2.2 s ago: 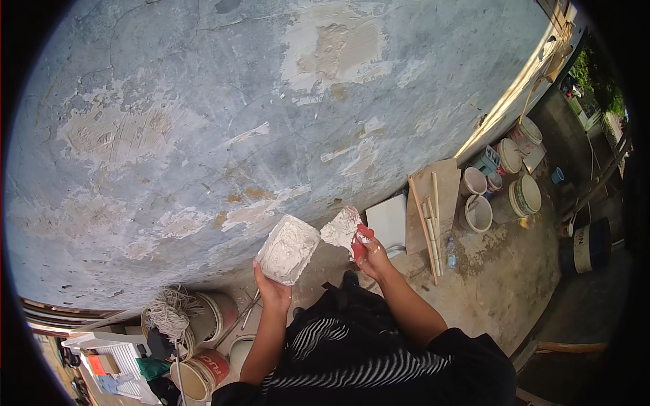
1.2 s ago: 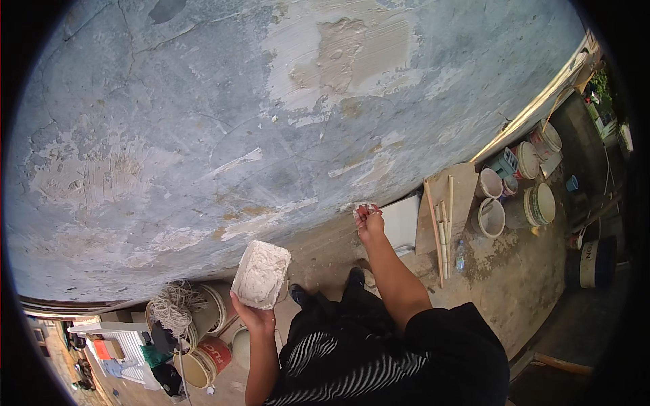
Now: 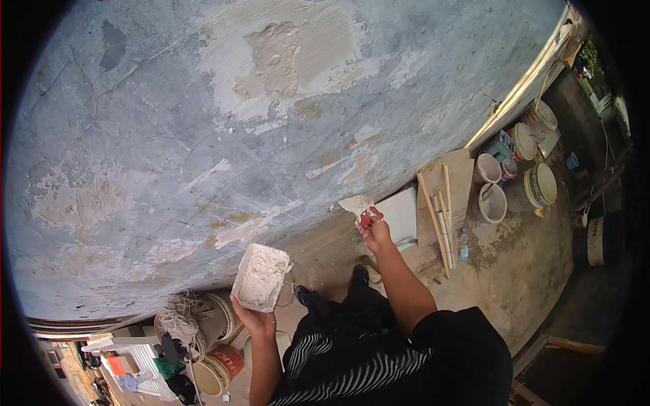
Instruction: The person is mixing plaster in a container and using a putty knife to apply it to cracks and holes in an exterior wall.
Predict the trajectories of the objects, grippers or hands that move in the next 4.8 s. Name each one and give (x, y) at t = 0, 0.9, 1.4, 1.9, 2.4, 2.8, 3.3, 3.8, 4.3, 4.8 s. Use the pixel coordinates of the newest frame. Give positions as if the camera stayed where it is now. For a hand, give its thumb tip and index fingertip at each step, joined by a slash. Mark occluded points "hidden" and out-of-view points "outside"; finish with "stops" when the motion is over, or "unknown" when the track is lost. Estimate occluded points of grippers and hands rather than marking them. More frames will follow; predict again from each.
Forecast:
rectangular plastic container of plaster: (260, 277) (264, 275) (258, 283) (261, 280) (264, 280) (266, 278) (271, 276) (276, 274) (317, 251) (307, 257)
putty knife with red handle: (364, 210) (367, 218) (351, 211) (369, 216) (356, 210) (357, 218) (364, 222) (384, 219) (357, 226) (336, 247)
right hand: (370, 212)/(368, 208) (370, 221)/(369, 214) (354, 208)/(353, 203) (372, 217)/(370, 213) (358, 208)/(357, 203) (363, 220)/(361, 214) (367, 220)/(365, 216) (390, 222)/(387, 215) (374, 240)/(367, 231) (347, 257)/(340, 244)

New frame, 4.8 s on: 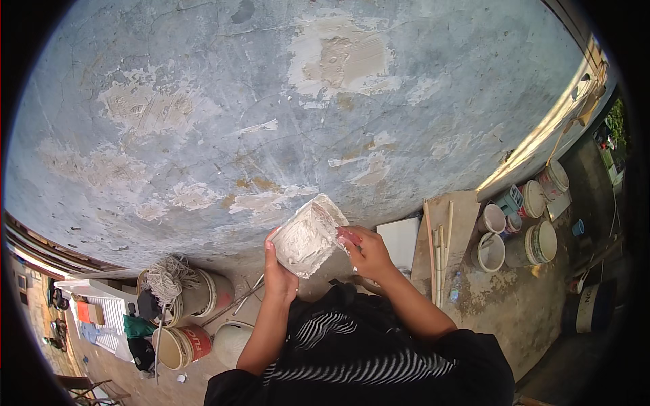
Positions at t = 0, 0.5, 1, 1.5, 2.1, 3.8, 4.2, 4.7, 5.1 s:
rectangular plastic container of plaster: (308, 236) (313, 235) (319, 248) (319, 244) (316, 234) (305, 234) (283, 242) (270, 256) (265, 258)
putty knife with red handle: (336, 229) (361, 199) (334, 217) (340, 205) (341, 197) (321, 232) (367, 216) (355, 230) (351, 227)
left hand: (266, 241)/(282, 227) (268, 240)/(286, 227) (274, 239)/(298, 227) (272, 239)/(293, 225) (269, 237)/(289, 224) (282, 234)/(285, 226) (255, 247)/(261, 240) (240, 261)/(250, 255) (233, 262)/(247, 255)
right hand: (344, 240)/(340, 228) (373, 206)/(378, 191) (349, 224)/(354, 213) (352, 215)/(358, 204) (350, 209)/(354, 200) (330, 238)/(325, 227) (375, 225)/(373, 217) (358, 232)/(358, 229) (353, 228)/(354, 224)

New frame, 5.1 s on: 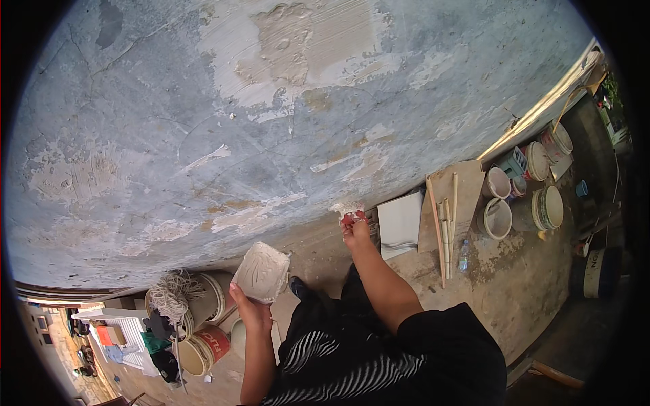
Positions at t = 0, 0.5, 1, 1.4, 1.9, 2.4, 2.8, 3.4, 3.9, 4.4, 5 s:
rectangular plastic container of plaster: (261, 272) (264, 266) (264, 267) (269, 265) (267, 269) (263, 273) (264, 269) (268, 268) (278, 259) (281, 254) (279, 237)
putty knife with red handle: (350, 214) (362, 216) (352, 210) (361, 208) (352, 217) (348, 219) (341, 220) (332, 221) (318, 218) (335, 226) (304, 247)
left hand: (228, 285)/(242, 270) (230, 277)/(244, 263) (231, 280)/(245, 265) (234, 276)/(249, 261) (233, 280)/(245, 268) (231, 283)/(245, 271) (231, 279)/(247, 266) (235, 276)/(248, 265) (245, 266)/(258, 256) (253, 264)/(265, 251) (254, 261)/(259, 237)
right hand: (352, 215)/(353, 210) (365, 222)/(364, 216) (355, 210)/(357, 206) (363, 207)/(364, 203) (357, 223)/(359, 216) (348, 224)/(352, 214) (341, 227)/(345, 214) (331, 230)/(335, 214) (315, 226)/(316, 215) (340, 236)/(334, 222) (322, 268)/(304, 258)

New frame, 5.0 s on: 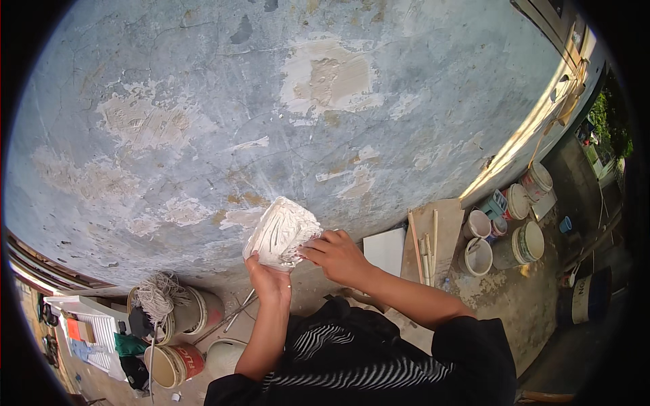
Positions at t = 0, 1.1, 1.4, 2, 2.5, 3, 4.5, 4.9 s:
rectangular plastic container of plaster: (281, 234) (278, 244) (280, 250) (246, 274) (239, 276) hidden (231, 316) (198, 324)
putty knife with red handle: (303, 242) (322, 233) (335, 223) (340, 253) (337, 232) (353, 249) (254, 306) (240, 301)
left hand: (256, 252)/(263, 234) (255, 263)/(256, 246) (252, 268)/(254, 251) (224, 291)/(230, 276) (216, 293)/(221, 278) unknown
right hand: (315, 262)/(302, 251) (335, 233)/(331, 222) (343, 227)/(341, 218) (345, 253)/(344, 249) (341, 230)/(341, 227) (358, 250)/(357, 244) (265, 315)/(262, 305) (251, 304)/(242, 291)

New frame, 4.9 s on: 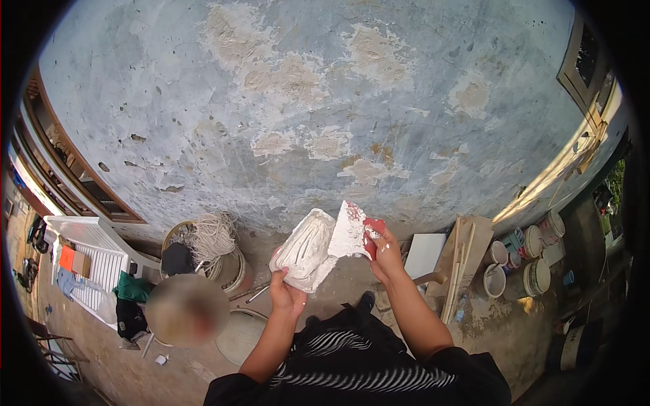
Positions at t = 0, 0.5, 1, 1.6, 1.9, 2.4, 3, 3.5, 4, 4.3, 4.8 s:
rectangular plastic container of plaster: (305, 250) (295, 259) (267, 272) (294, 278) (302, 282) (286, 275) (288, 270) (293, 264) (279, 264) (263, 257) (232, 256)
putty knife with red handle: (357, 232) (343, 230) (366, 214) (320, 247) (316, 257) (298, 274) (295, 280) (307, 253) (297, 258) (293, 269) (315, 232)
left hand: (287, 269)/(287, 245) (273, 281)/(273, 252) (248, 295)/(249, 271) (259, 284)/(280, 273) (268, 281)/(287, 272) (255, 281)/(273, 269) (257, 274)/(276, 263) (262, 269)/(272, 259) (245, 272)/(265, 258) (227, 269)/(248, 253) (202, 277)/(218, 257)
right hand: (368, 236)/(363, 223) (356, 238)/(351, 218) (378, 214)/(377, 205) (329, 251)/(325, 244) (329, 259)/(322, 253) (309, 278)/(302, 272) (310, 284)/(302, 277) (319, 262)/(313, 255) (318, 261)/(310, 255) (323, 271)/(305, 269) (328, 240)/(322, 233)

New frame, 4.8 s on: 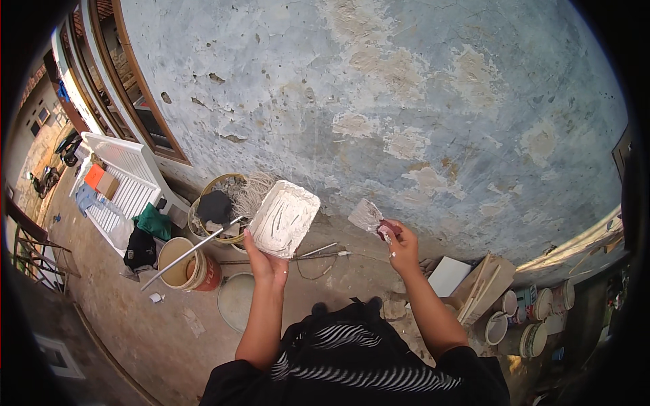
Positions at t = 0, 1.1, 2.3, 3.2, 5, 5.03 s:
rectangular plastic container of plaster: (283, 218) (288, 240) (274, 241) (280, 197) (288, 186) (288, 186)
putty knife with red handle: (372, 220) (375, 217) (337, 217) (330, 176) (309, 164) (308, 165)
left hand: (246, 230)/(268, 215) (247, 249)/(270, 234) (246, 251)/(260, 239) (249, 197)/(266, 193) (254, 173)/(272, 171) (255, 173)/(273, 170)
right hand: (381, 232)/(378, 224) (387, 221)/(384, 214) (345, 217)/(342, 212) (338, 177)/(337, 174) (320, 162)/(320, 160) (320, 162)/(320, 160)

